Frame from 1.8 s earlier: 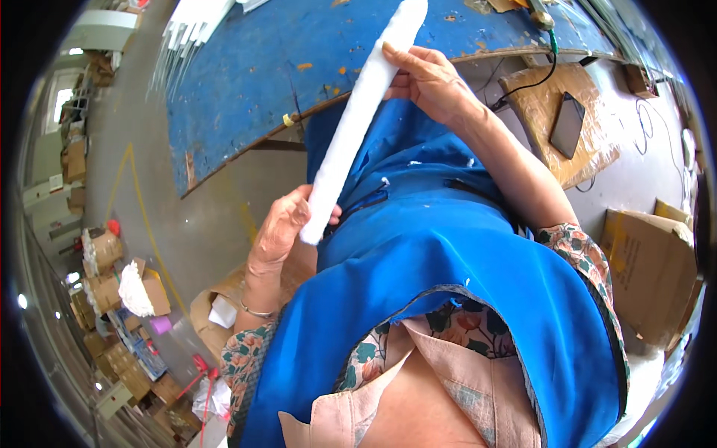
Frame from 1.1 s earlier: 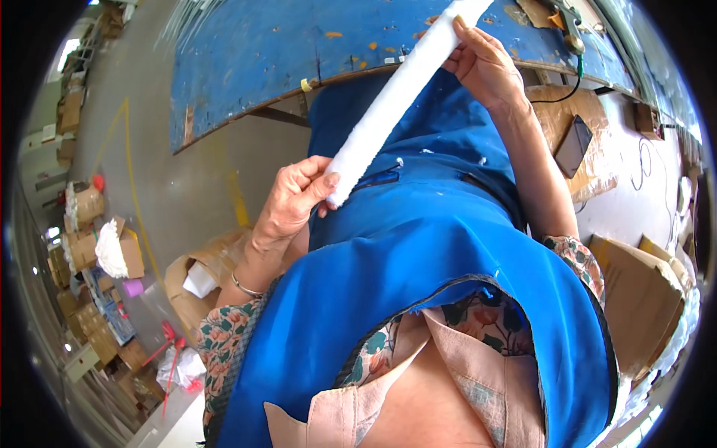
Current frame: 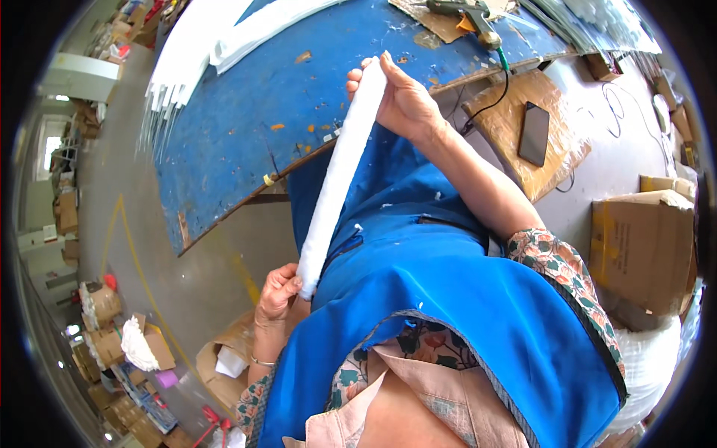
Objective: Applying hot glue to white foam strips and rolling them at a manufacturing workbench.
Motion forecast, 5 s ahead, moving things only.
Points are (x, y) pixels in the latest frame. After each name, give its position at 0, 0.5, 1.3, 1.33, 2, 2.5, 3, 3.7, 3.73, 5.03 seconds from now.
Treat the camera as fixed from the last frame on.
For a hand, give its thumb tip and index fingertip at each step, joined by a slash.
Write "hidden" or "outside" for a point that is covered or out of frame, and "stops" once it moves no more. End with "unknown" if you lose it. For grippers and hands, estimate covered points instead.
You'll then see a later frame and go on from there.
rolled white foam tube on a wire: (344, 166) (333, 168) (328, 186) (327, 186) (214, 116) (154, 86) (180, 84) (226, 144) (227, 145) (205, 105)
left hand: (298, 278)/(308, 271) (297, 280)/(301, 269) (287, 285)/(286, 273) (286, 284)/(284, 272) (238, 216)/(241, 200) (243, 127)/(236, 118) (210, 130)/(223, 103) (119, 150)/(132, 138) (121, 149)/(134, 138) (274, 126)/(300, 126)
right hand: (388, 53)/(364, 64) (370, 54)/(348, 70) (349, 84)/(361, 96) (349, 84)/(361, 96) (337, 114)/(343, 125) (303, 161)/(298, 161) (365, 132)/(355, 136) (412, 161)/(404, 165) (412, 162)/(403, 166) (349, 169)/(342, 176)

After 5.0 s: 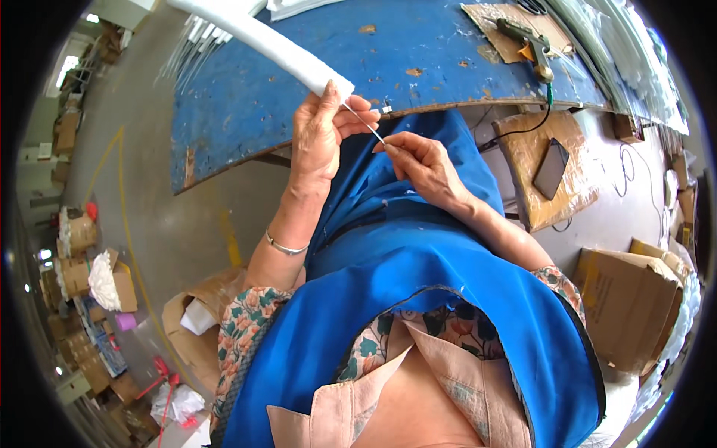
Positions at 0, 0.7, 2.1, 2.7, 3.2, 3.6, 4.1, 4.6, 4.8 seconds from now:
rolled white foam tube on a wire: (263, 40) (290, 39) hidden hidden hidden hidden hidden hidden hidden
white foam strip: outside outside outside outside outside outside outside (347, 10) (347, 49)
left hand: (330, 82)/(353, 91) (332, 77)/(356, 90) (416, 141)/(397, 112) (426, 127)/(415, 108) (366, 48)/(365, 47) (298, 1)/(284, 4) outside outside (230, 90)/(231, 94)
right hand: (388, 148)/(377, 153) (391, 145)/(382, 153) (670, 96)/(672, 100) (528, 90)/(523, 76) (444, 89)/(444, 78) (452, 90)/(447, 78) (456, 64)/(456, 58) outside (446, 22)/(436, 18)

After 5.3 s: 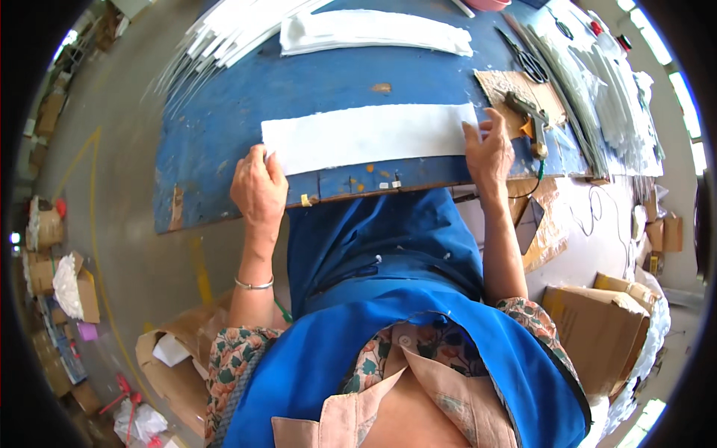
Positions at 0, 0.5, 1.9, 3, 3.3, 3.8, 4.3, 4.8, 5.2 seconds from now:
thin white foam-covered wire rod: hidden hidden hidden hidden hidden outside (377, 127) stops
left hand: (275, 153)/(263, 148) (313, 178)/(288, 147) (275, 140)/(269, 143) (250, 91)/(242, 84) (250, 37)/(243, 34) (229, 31)/(224, 30) (272, 141)/(271, 128) (286, 145)/(286, 133) (287, 147)/(288, 135)
right hand: (471, 121)/(487, 111) (420, 140)/(431, 111) (462, 120)/(463, 123) (442, 143)/(456, 112) (470, 144)/(477, 130) (467, 141)/(473, 129) (505, 130)/(499, 124) (501, 127)/(495, 125) (490, 126)/(490, 120)

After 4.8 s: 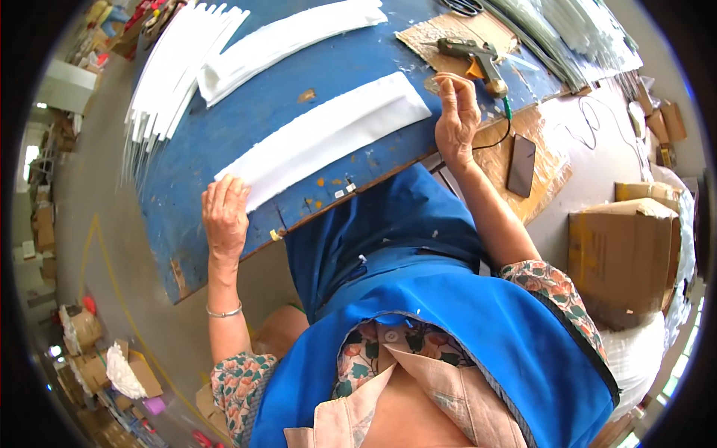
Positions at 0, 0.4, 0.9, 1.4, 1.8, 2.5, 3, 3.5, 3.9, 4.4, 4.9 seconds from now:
thin white foam-covered wire rod: (323, 133) (326, 133) (305, 143) (296, 148) (315, 138) (319, 131) (331, 128) (327, 125) (311, 134) (323, 138) (312, 145)
dark hot glue gun: (476, 55) (476, 55) (476, 55) (476, 55) (476, 55) (476, 55) (476, 55) (469, 50) (447, 50) (283, 199) (266, 200)
left hand: (245, 189)/(240, 178) (247, 189)/(242, 179) (247, 185)/(243, 176) (219, 185)/(215, 178) (286, 162)/(282, 164) (288, 161)/(288, 156) (270, 163)/(270, 158) (271, 162)/(270, 158) (280, 153)/(277, 150) (307, 155)/(307, 147) (309, 155)/(308, 147)
right hand: (444, 82)/(437, 82) (428, 86)/(427, 80) (371, 111)/(366, 101) (375, 112)/(370, 102) (378, 111)/(372, 101) (371, 114)/(367, 104) (494, 75)/(507, 74) (471, 80)/(491, 72) (460, 95)/(451, 82) (319, 225)/(326, 211) (287, 219)/(305, 209)

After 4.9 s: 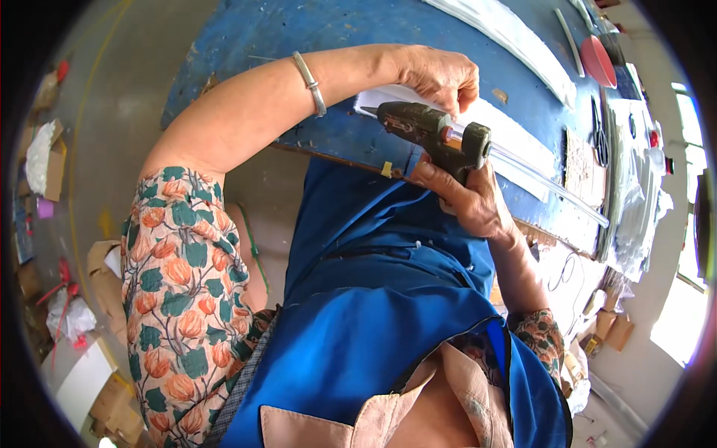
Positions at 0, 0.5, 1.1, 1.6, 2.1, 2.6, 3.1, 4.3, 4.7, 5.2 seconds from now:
dark hot glue gun: (435, 132) (443, 134) (503, 162) (537, 190) (558, 210) (566, 222) (569, 223) (579, 180) (590, 197) (590, 197)
left hand: (453, 125)/(455, 118) (453, 122)/(455, 117) (448, 119)/(447, 110) (438, 112)/(435, 105) (423, 104)/(419, 97) (414, 97)/(414, 94) (414, 96)/(419, 91) (406, 86)/(415, 84) (405, 87)/(415, 85) (403, 90)/(418, 92)
right hand: (420, 164)/(425, 167) (431, 167)/(435, 169) (486, 192)/(485, 193) (520, 216)/(515, 218) (539, 232)/(532, 229) (549, 241)/(543, 233) (554, 238)/(547, 240) (572, 182)/(570, 201) (530, 195)/(537, 184) (536, 185)/(541, 182)

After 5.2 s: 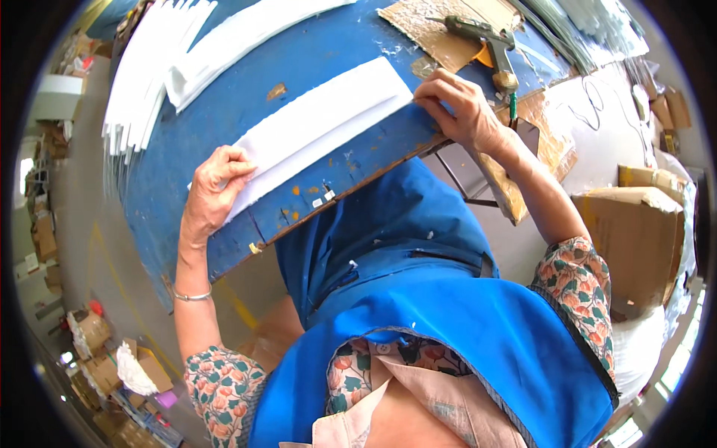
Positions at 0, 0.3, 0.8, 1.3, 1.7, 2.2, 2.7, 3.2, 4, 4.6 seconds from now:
left hand: (247, 178)/(253, 168) (252, 179)/(255, 172) (255, 184)/(262, 178) (261, 185)/(267, 177) (265, 182)/(270, 176) (266, 176)/(270, 170) (210, 196)/(214, 180) (244, 235)/(221, 210) (214, 227)/(210, 223) (212, 220)/(211, 221)
right hand: (420, 102)/(419, 95) (417, 86)/(417, 82) (417, 83)/(420, 84) (425, 103)/(423, 90) (364, 165)/(346, 133) (357, 160)/(345, 124) (363, 155)/(349, 120) (365, 156)/(350, 120) unknown

